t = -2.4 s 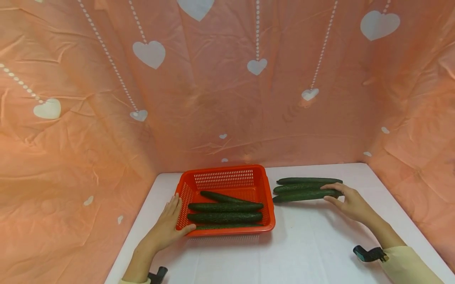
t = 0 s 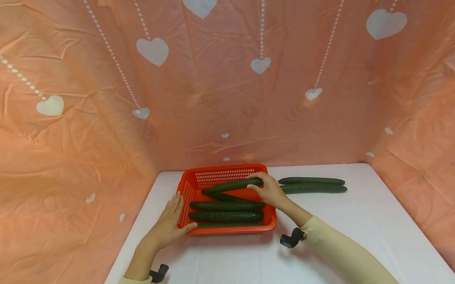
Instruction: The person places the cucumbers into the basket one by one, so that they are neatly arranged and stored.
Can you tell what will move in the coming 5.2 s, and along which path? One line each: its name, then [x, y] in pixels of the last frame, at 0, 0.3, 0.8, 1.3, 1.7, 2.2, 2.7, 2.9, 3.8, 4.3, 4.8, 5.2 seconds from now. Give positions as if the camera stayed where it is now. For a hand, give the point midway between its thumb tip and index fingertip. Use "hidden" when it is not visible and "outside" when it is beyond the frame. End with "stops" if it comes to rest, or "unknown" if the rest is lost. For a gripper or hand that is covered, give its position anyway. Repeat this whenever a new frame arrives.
dark green cucumber: [232, 186] [229, 190] [224, 191] [224, 197] stops
right hand: [244, 183] [239, 186] [233, 187] [233, 188] [245, 184] [274, 181] [300, 184] [312, 184] [327, 187] [327, 192] [328, 194] [330, 187]

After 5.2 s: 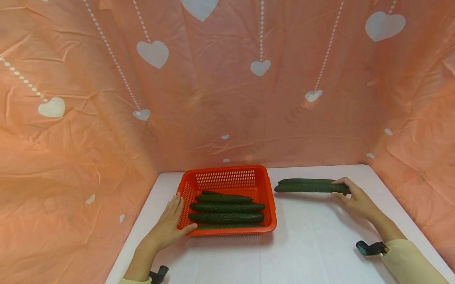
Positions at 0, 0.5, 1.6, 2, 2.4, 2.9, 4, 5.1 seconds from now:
dark green cucumber: [311, 188] [308, 174] [251, 174] [237, 176] [230, 179] [227, 183] [229, 190] [229, 190]
right hand: [330, 190] [325, 178] [267, 175] [251, 174] [242, 176] [238, 180] [248, 176] [301, 176]

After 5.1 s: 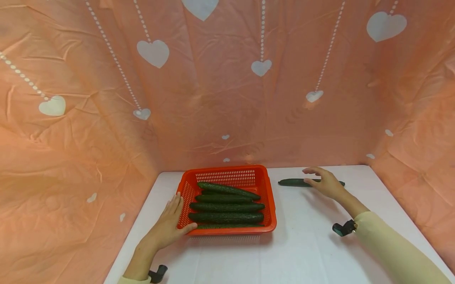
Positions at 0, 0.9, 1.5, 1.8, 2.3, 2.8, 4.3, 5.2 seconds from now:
dark green cucumber: [309, 182] [311, 184] [311, 184] [310, 185] [310, 182] [305, 169] [233, 176] [226, 184]
right hand: [301, 176] [322, 184] [326, 187] [326, 189] [326, 184] [322, 173] [248, 175] [238, 180]

